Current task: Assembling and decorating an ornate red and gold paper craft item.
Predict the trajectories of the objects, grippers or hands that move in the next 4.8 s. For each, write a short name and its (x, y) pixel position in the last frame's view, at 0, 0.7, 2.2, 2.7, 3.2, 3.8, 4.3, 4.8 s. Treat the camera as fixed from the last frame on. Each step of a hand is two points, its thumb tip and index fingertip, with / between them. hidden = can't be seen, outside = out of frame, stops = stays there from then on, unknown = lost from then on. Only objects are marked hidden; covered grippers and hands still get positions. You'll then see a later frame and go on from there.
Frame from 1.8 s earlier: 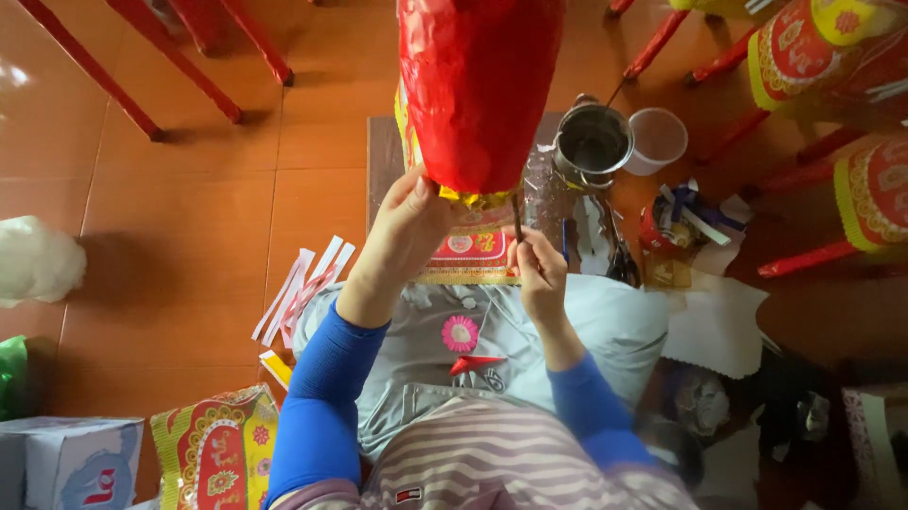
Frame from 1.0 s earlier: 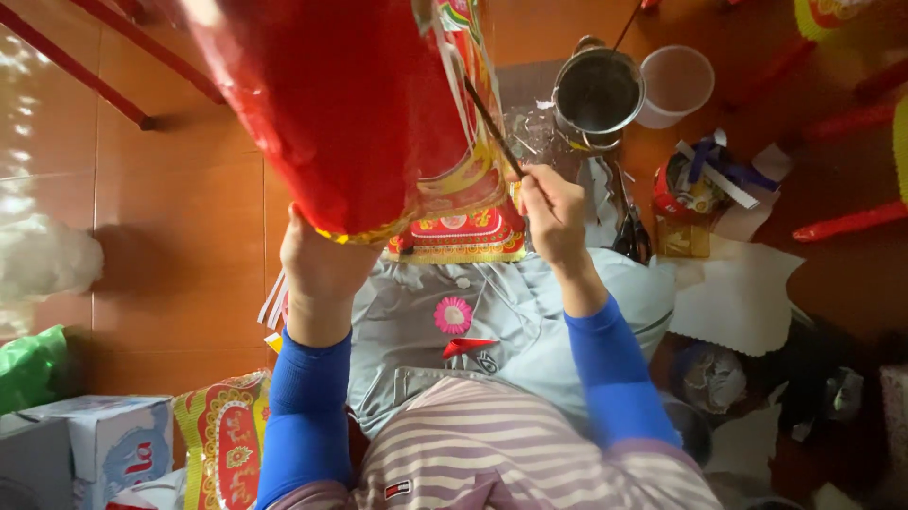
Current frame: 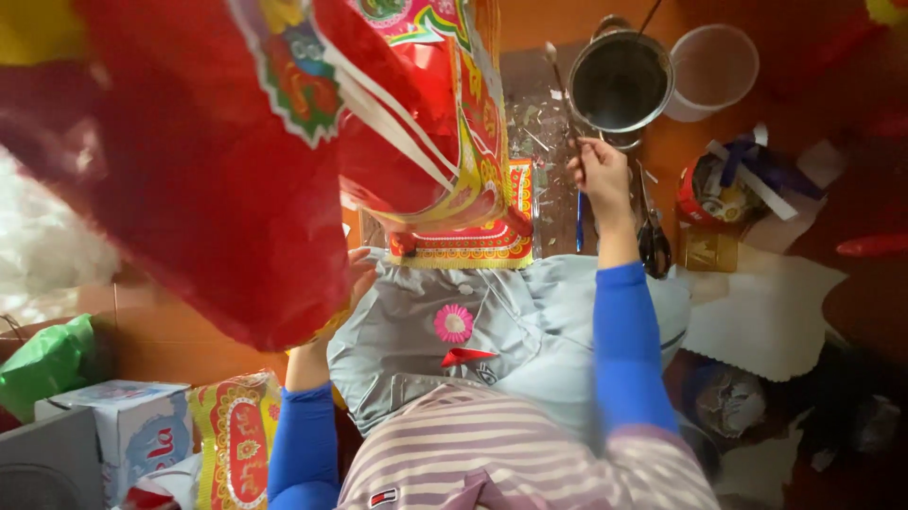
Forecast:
red and gold paper horse: (312, 149) (312, 149) (429, 111) (453, 140) (377, 175) (341, 129) stops
thin dark glue brush: (566, 96) (525, 179) hidden hidden hidden (606, 102) stops
blue scalloped paper strip: (766, 164) (766, 164) (766, 164) (766, 164) (766, 164) (766, 164) (810, 152) (486, 250)
left hand: (376, 276)/(368, 257) (384, 275)/(382, 257) (437, 215)/(424, 204) (436, 217)/(422, 202) (407, 240)/(388, 213) (360, 262)/(358, 261) (357, 262)/(353, 263) (447, 276)/(451, 249)
right hand: (585, 141)/(572, 141) (549, 191)/(536, 178) unknown

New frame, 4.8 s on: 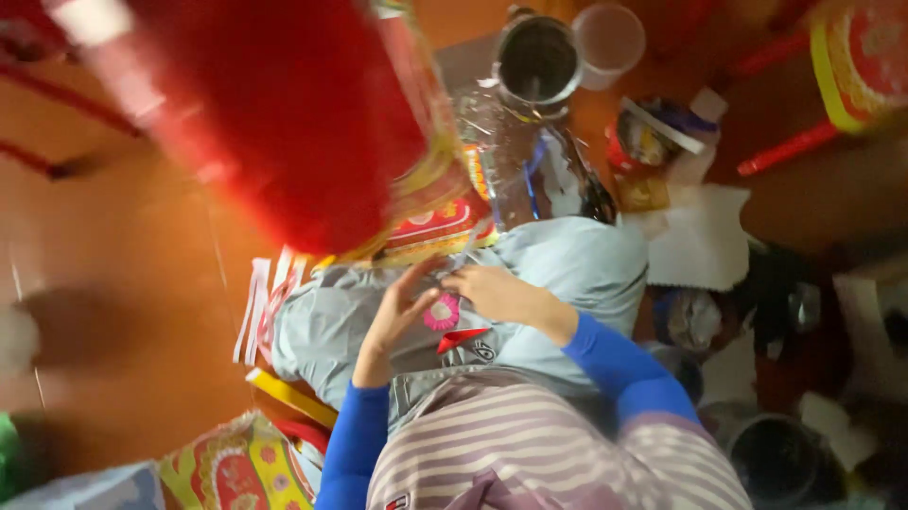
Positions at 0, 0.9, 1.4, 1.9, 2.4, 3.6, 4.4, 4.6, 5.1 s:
red and gold paper horse: (305, 120) (305, 120) (305, 120) (305, 120) (305, 120) (300, 101) (321, 110) (328, 101) (351, 94)
blue scalloped paper strip: (465, 252) (429, 232) (430, 205) (443, 205) (397, 203) (339, 228) (359, 223) (360, 203) (371, 170)
left hand: (434, 287)/(431, 260) (105, 316)/(104, 318) (47, 240)/(66, 252) (156, 187)/(176, 193) (274, 84)/(280, 83) (251, 158)/(263, 128) (282, 114)/(291, 83) (283, 104)/(292, 73) (282, 99)/(291, 78)
right hand: (470, 290)/(450, 281) (775, 144)/(785, 152) (767, 135)/(778, 141) (631, 133)/(644, 126) (440, 36)/(430, 33) (430, 81)/(392, 45) (450, 84)/(399, 37) (451, 72)/(398, 25) (458, 76)/(415, 26)

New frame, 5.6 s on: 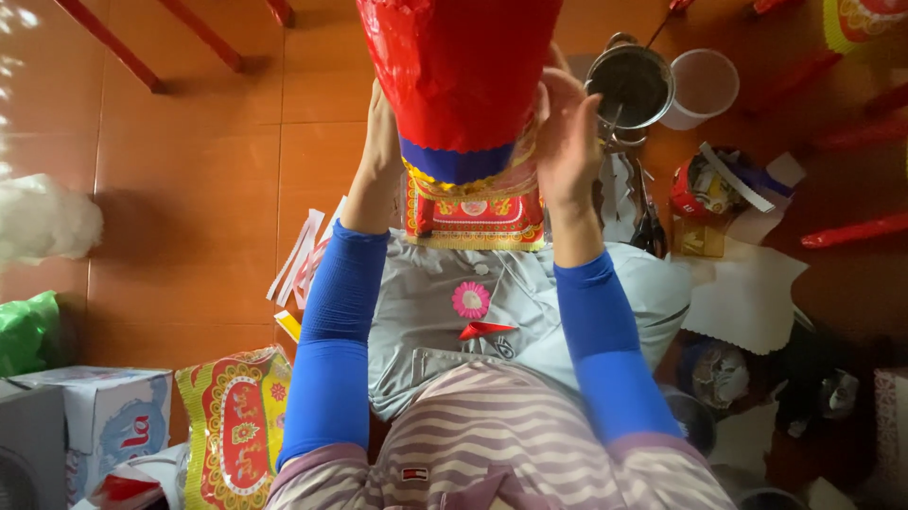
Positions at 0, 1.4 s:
red and gold paper horse: (461, 88) (542, 79)
blue scalloped paper strip: (458, 164) (626, 5)
left hand: (397, 72)/(409, 50) (348, 271)/(342, 255)
right hand: (597, 97)/(548, 56) (612, 214)/(618, 217)

